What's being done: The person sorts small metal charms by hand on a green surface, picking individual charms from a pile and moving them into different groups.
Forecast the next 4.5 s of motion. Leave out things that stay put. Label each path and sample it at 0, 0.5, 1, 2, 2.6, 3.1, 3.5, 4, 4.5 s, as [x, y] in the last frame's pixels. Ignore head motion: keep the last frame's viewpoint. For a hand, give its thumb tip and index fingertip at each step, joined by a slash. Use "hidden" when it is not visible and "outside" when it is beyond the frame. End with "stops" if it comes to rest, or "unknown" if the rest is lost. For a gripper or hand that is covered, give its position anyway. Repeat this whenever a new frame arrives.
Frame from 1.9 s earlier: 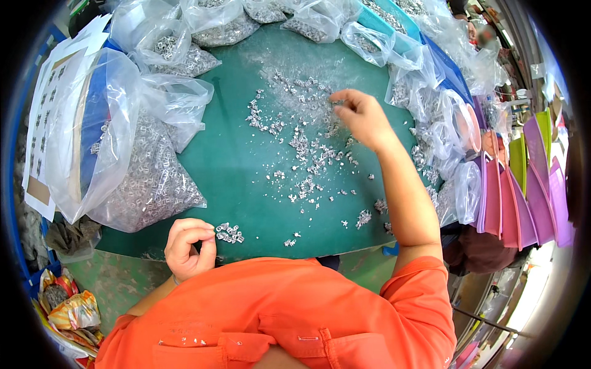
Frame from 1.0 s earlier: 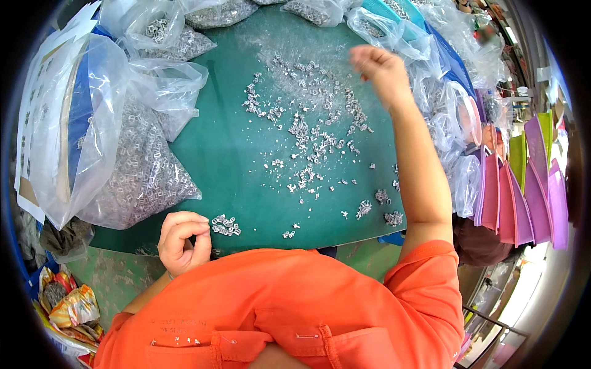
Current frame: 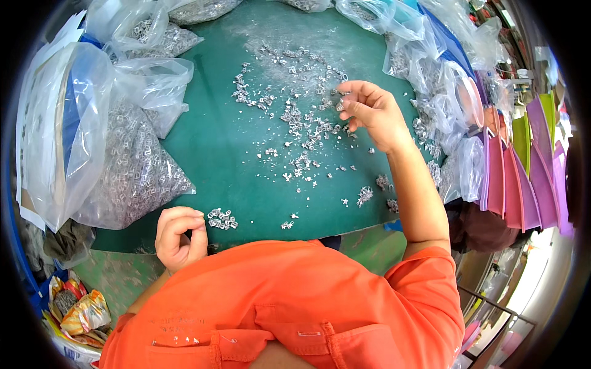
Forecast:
right hand: [343, 102]/[340, 99] [343, 113]/[340, 108] [336, 115]/[334, 108] [339, 117]/[337, 112] [415, 138]/[416, 132] [417, 141]/[415, 132] [360, 147]/[356, 139] [362, 153]/[361, 149] [339, 199]/[339, 194]

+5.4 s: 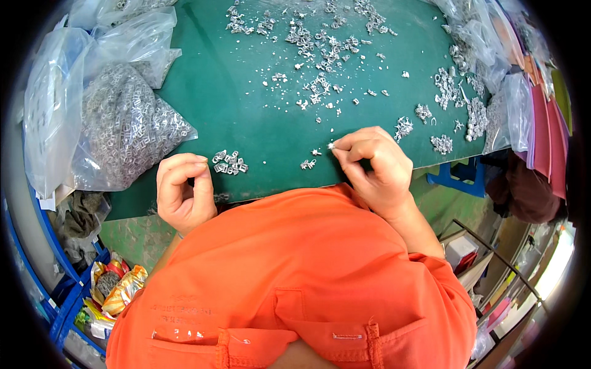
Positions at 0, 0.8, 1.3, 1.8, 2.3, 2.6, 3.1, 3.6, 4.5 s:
tiny silver star charm: [331, 146] [319, 141] hidden hidden hidden hidden hidden hidden hidden
right hand: [338, 150]/[350, 156] [334, 131]/[333, 125] [316, 107]/[314, 103] [315, 90]/[318, 87] [334, 61]/[328, 55] [320, 72]/[313, 65] [341, 67]/[337, 64] [339, 85]/[331, 78] [344, 30]/[333, 32]

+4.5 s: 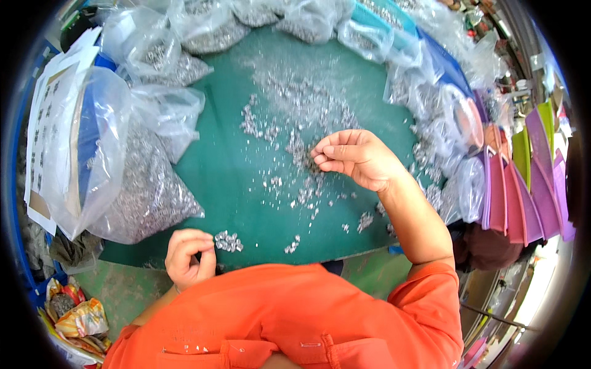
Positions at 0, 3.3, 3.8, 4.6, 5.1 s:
right hand: [330, 142]/[321, 142] [360, 140]/[352, 130] [351, 140]/[348, 138] [349, 145]/[349, 140] [361, 141]/[362, 136]

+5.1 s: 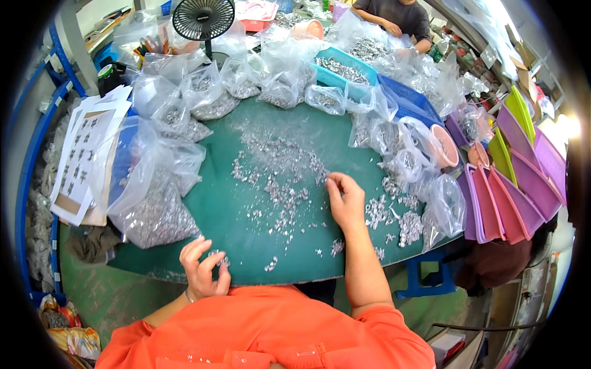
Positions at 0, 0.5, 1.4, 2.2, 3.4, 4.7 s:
left hand: [220, 267]/[219, 256] [221, 268]/[219, 260] [221, 268]/[220, 260] [209, 267]/[211, 261] [217, 271]/[218, 262] [234, 275]/[221, 244]
right hand: [328, 181]/[329, 178] [354, 97]/[348, 98] [308, 152]/[309, 149] [432, 165]/[434, 161] [317, 199]/[311, 194] [256, 242]/[250, 237]

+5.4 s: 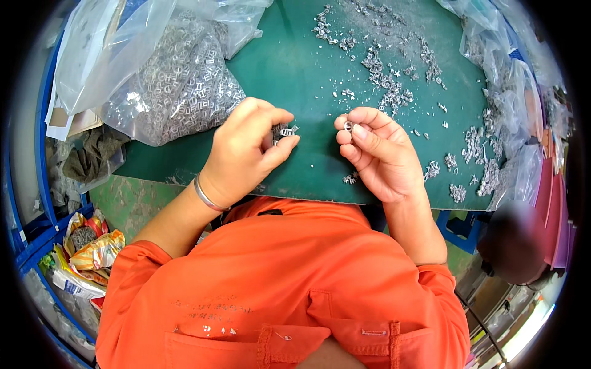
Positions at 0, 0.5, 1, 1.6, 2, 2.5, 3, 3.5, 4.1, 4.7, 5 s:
bunch of square silver charms: [284, 132] [235, 125] [247, 144] [259, 164] hidden hidden hidden hidden hidden hidden hidden
round silver bead charm: hidden hidden hidden hidden hidden hidden [407, 69] [425, 85] [377, 108] [406, 113] [414, 116]
left hand: [288, 139]/[289, 120] [232, 91]/[254, 99] [274, 136]/[271, 128] [262, 133]/[275, 142] [66, 23]/[78, 24] [135, 60]/[132, 55] [118, 80]/[123, 71] [368, 98]/[383, 106] [346, 76]/[383, 91] [342, 72]/[386, 92] [344, 76]/[387, 95]
right hand: [362, 127]/[351, 114] [363, 116]/[355, 105] [311, 123]/[306, 118] [286, 153]/[272, 140] [415, 121]/[414, 114] [434, 102]/[432, 98] [414, 73]/[410, 68] [433, 84]/[422, 74] [427, 86]/[425, 78] [411, 116]/[402, 101] [421, 120]/[413, 105]

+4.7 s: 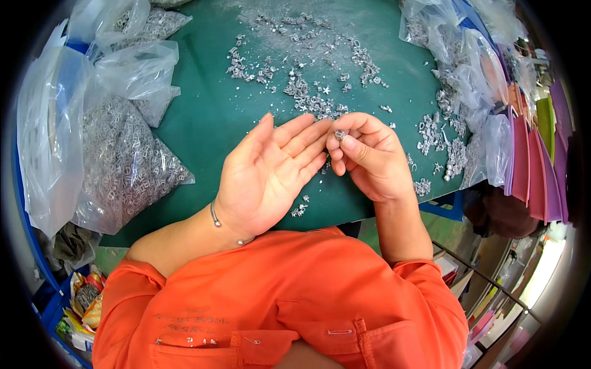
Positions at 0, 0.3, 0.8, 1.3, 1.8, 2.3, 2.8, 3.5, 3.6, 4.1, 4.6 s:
round silver bead charm: [340, 135] [349, 138] [288, 149] [286, 148] [308, 173] hidden hidden hidden hidden [284, 145] hidden
round silver bead charm: hidden hidden [371, 145] [352, 158] [336, 176] hidden hidden hidden hidden hidden hidden
left hand: [263, 112]/[317, 116] [266, 115]/[318, 118] [266, 117]/[307, 118] [263, 115]/[303, 117] [293, 135]/[331, 151] [306, 160]/[311, 157] [289, 140]/[300, 137] [277, 134]/[296, 121] [272, 133]/[291, 120] [269, 132]/[290, 118] [256, 225]/[285, 199]
right hand: [346, 137]/[334, 123] [357, 140]/[346, 126] [394, 131]/[392, 125] [357, 156]/[352, 151] [349, 169]/[339, 163] [325, 171]/[323, 156] [481, 64]/[481, 62] [377, 149]/[381, 143] [378, 149]/[382, 143] [366, 155]/[377, 146] [359, 163]/[358, 155]

